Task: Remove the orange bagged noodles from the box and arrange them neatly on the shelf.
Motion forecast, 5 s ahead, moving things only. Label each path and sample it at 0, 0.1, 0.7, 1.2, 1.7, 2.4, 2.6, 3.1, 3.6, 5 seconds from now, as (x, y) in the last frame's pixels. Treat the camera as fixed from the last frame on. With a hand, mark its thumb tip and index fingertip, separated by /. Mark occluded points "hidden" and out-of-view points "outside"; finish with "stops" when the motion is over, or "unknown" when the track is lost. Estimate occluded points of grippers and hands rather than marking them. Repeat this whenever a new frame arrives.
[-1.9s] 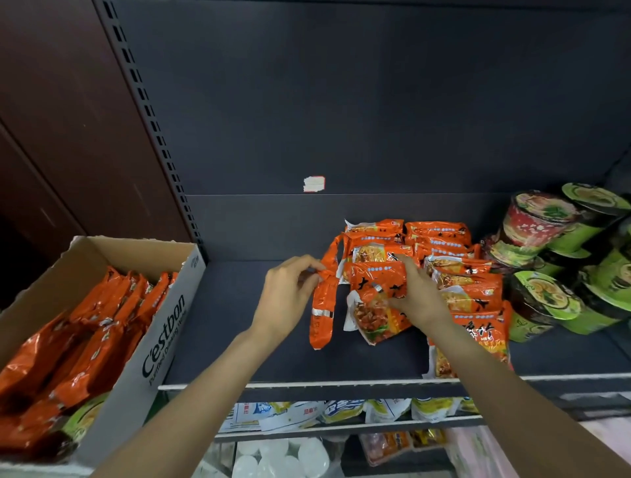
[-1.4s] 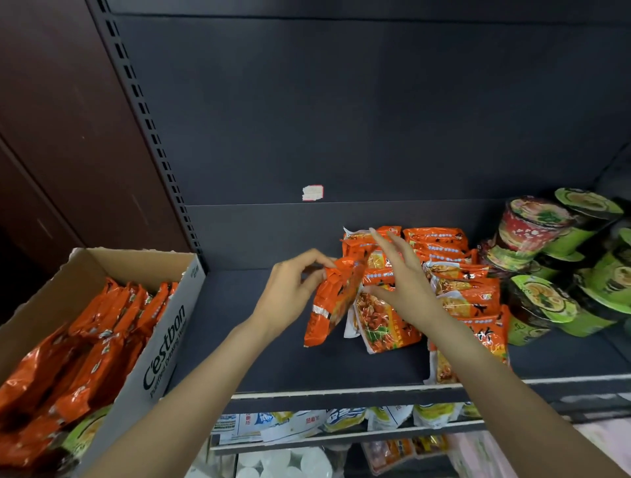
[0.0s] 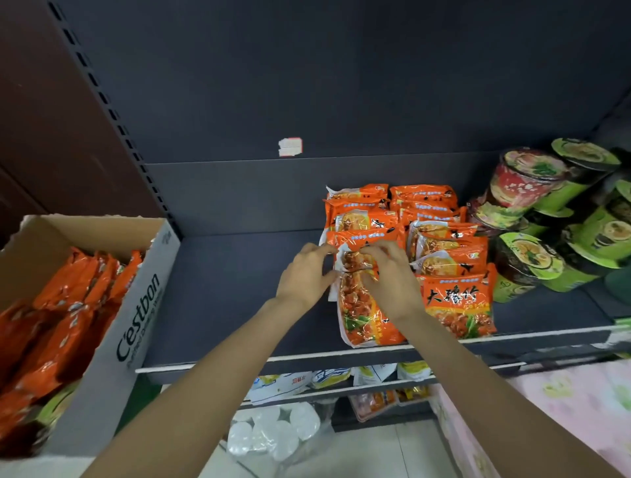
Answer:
orange noodle packet: (365, 301) (365, 301) (398, 299) stops
orange noodle packet: hidden hidden (14, 352) outside outside (168, 188) (203, 204) (198, 222) (214, 238) (264, 224)
orange noodle packet: hidden hidden (35, 349) (40, 353) (13, 321) (242, 217) (275, 221) (274, 213) (279, 209) (287, 203)
left hand: (338, 270)/(337, 249) (317, 264)/(318, 245) outside outside outside (123, 189)/(145, 172) (165, 201)/(185, 188) (164, 218)/(180, 205) (174, 219)/(193, 214) (234, 224)/(242, 206)
right hand: (365, 270)/(360, 248) (344, 267)/(339, 247) (48, 311)/(41, 288) (26, 394)/(42, 323) (15, 288)/(14, 278) (253, 189)/(247, 181) (287, 198)/(284, 191) (261, 226)/(261, 185) (279, 214)/(273, 189) (267, 220)/(264, 198)

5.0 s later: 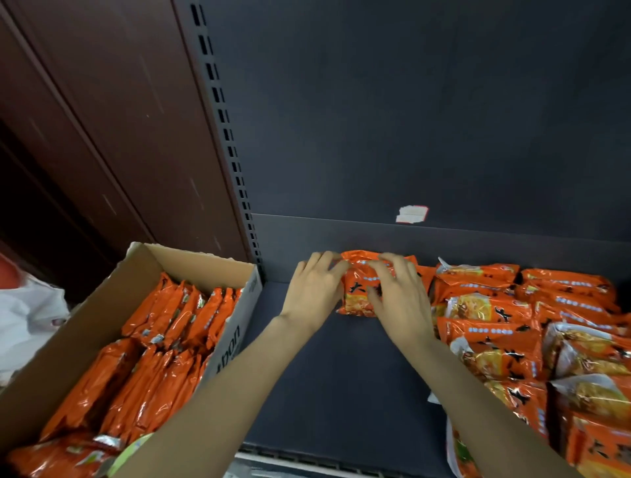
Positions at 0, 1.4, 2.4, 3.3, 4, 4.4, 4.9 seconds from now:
orange noodle packet: (360, 291) (372, 275) stops
orange noodle packet: (113, 379) (68, 373) (39, 310) (287, 305) (288, 306) (326, 332) (360, 321)
orange noodle packet: hidden (193, 378) (189, 315) (367, 309) (360, 294) (391, 284) (391, 284)
left hand: (332, 292)/(345, 272) (81, 388)/(100, 360) (67, 309)/(78, 269) (282, 296)/(292, 259) (269, 297)/(279, 262) (295, 324)/(302, 290) (340, 306)/(322, 262)
right hand: (371, 293)/(370, 267) (166, 353)/(160, 352) (143, 280)/(128, 283) (401, 283)/(396, 282) (365, 299)/(363, 252) (342, 310)/(359, 273) (369, 306)/(370, 276)

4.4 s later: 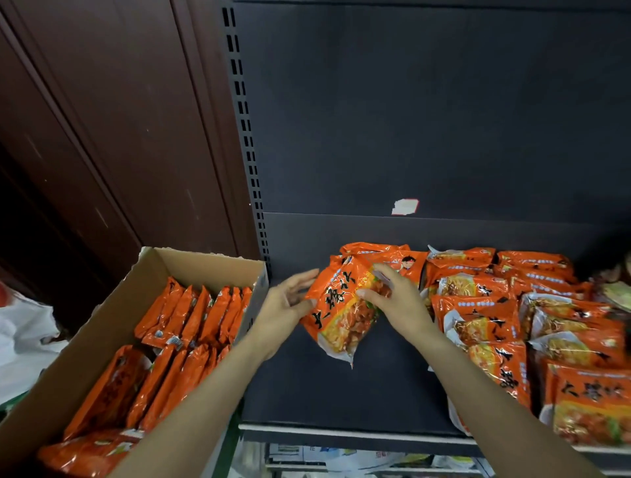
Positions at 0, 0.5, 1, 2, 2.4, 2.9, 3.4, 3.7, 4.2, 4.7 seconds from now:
orange noodle packet: (342, 307) (367, 302) (369, 310) (367, 291) stops
orange noodle packet: hidden (194, 316) (194, 316) (194, 316) (194, 316) (178, 290) (197, 247) (269, 287) (319, 325) (323, 332)
orange noodle packet: hidden (214, 317) (214, 317) (214, 317) (209, 317) (196, 291) (218, 255) (325, 306) (382, 328) (381, 331)
left hand: (315, 303)/(318, 273) (349, 290)/(329, 254) (349, 291)/(332, 263) (157, 313)/(163, 306) (174, 319)/(173, 302) (143, 287)/(147, 268) (151, 257)/(155, 229) (228, 289)/(237, 262) (310, 325)/(316, 297) (316, 322)/(317, 295)
right hand: (355, 289)/(365, 258) (374, 288)/(373, 263) (372, 291)/(371, 267) (190, 309)/(195, 295) (194, 312)/(199, 306) (198, 283)/(194, 281) (245, 243)/(237, 244) (357, 287)/(348, 285) (410, 314)/(401, 306) (382, 309)/(385, 282)

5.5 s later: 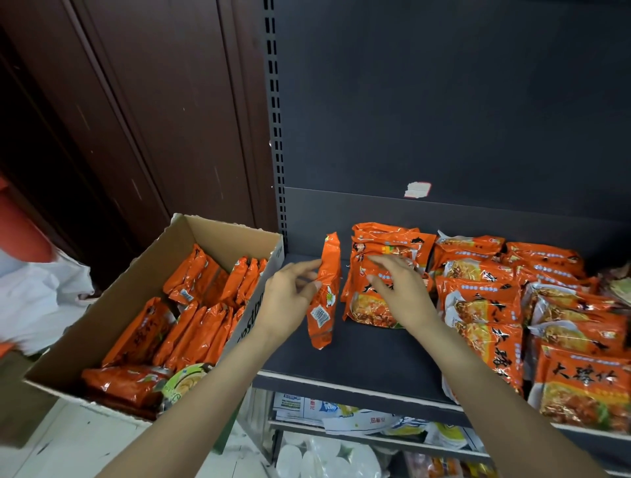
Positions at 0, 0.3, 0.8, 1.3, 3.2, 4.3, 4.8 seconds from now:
orange noodle packet: (324, 291) (331, 299) (389, 328) (385, 317) (391, 293) stops
orange noodle packet: (375, 291) (387, 276) stops
orange noodle packet: (207, 281) (207, 281) (207, 281) (207, 281) (207, 275) (313, 310) (343, 344)
orange noodle packet: (235, 281) (235, 281) (235, 281) (235, 281) (230, 275) (380, 302) (392, 352)
left hand: (316, 277)/(320, 254) (324, 286)/(335, 264) (368, 303)/(384, 283) (367, 301)/(377, 274) (187, 275)/(194, 272) (284, 284)/(297, 281) (331, 324)/(343, 321)
right hand: (369, 272)/(367, 249) (363, 275)/(370, 230) (394, 325)/(386, 281) (407, 304)/(395, 276) (225, 270)/(228, 265) (394, 285)/(390, 275) (413, 323)/(402, 307)

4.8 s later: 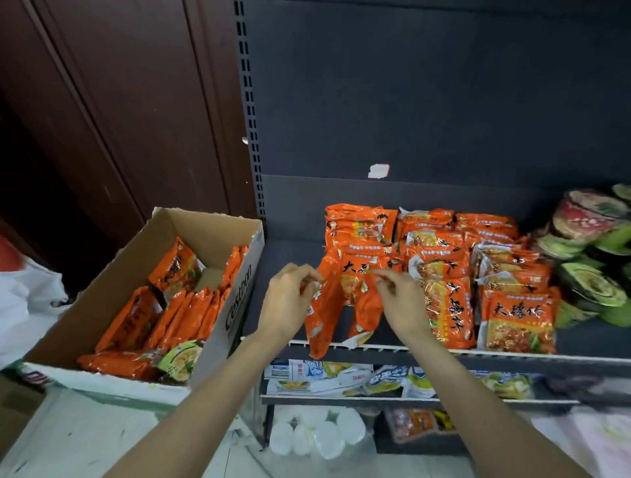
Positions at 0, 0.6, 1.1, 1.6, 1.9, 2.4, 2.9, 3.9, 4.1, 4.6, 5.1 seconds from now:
orange noodle packet: (323, 306) (302, 291) (312, 296) (350, 299) (367, 306) (362, 309) (368, 313) stops
orange noodle packet: (366, 310) (361, 306) (357, 291) (368, 276) stops
orange noodle packet: (176, 268) (176, 268) (176, 268) (176, 268) (176, 268) (176, 268) (176, 268) (186, 263) (186, 263) (188, 254) (188, 211)
orange noodle packet: (232, 266) (232, 266) (232, 266) (232, 266) (232, 266) (232, 266) (232, 266) (226, 264) (229, 264) (210, 255) (213, 213)
left hand: (311, 281)/(321, 278) (287, 271)/(297, 267) (298, 273)/(305, 268) (336, 273)/(340, 254) (334, 297)/(336, 268) (343, 285)/(343, 268) (198, 276)/(198, 264) (174, 280)/(175, 254) (166, 279)/(173, 252) (166, 256)/(172, 243) (163, 209)/(163, 187)
right hand: (380, 277)/(370, 267) (366, 289)/(376, 293) (340, 289)/(344, 256) (361, 291)/(359, 270) (398, 302)/(397, 277) (378, 295)/(376, 279) (249, 267)/(243, 256) (208, 278)/(216, 256) (213, 275)/(219, 256) (204, 254)/(208, 241) (208, 195)/(209, 183)

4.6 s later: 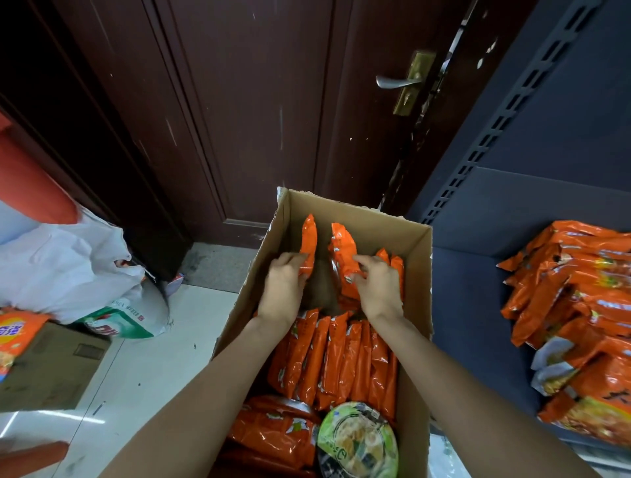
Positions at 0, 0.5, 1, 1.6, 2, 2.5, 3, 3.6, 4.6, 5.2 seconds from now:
orange noodle packet: (307, 251) (371, 224) (547, 274) (490, 288) (476, 273) (453, 237) (456, 233) (505, 264) (488, 264) (488, 264)
orange noodle packet: (345, 261) (424, 239) (596, 288) (514, 279) (494, 272) (479, 252) (482, 251) hidden (495, 230) (495, 230)
left hand: (302, 269)/(306, 248) (382, 247)/(380, 202) (595, 285)/(589, 232) (517, 286)/(513, 254) (496, 267)/(491, 234) (478, 235)/(475, 199) (463, 230)/(478, 197) (506, 248)/(527, 229) (403, 292)/(405, 275) (395, 307)/(380, 297)
right hand: (353, 271)/(354, 250) (462, 227)/(459, 201) outside (535, 269)/(520, 275) (514, 279)/(502, 262) (506, 231)/(501, 229) (517, 247)/(518, 202) (562, 251)/(564, 240) (469, 291)/(460, 258) (424, 300)/(420, 264)

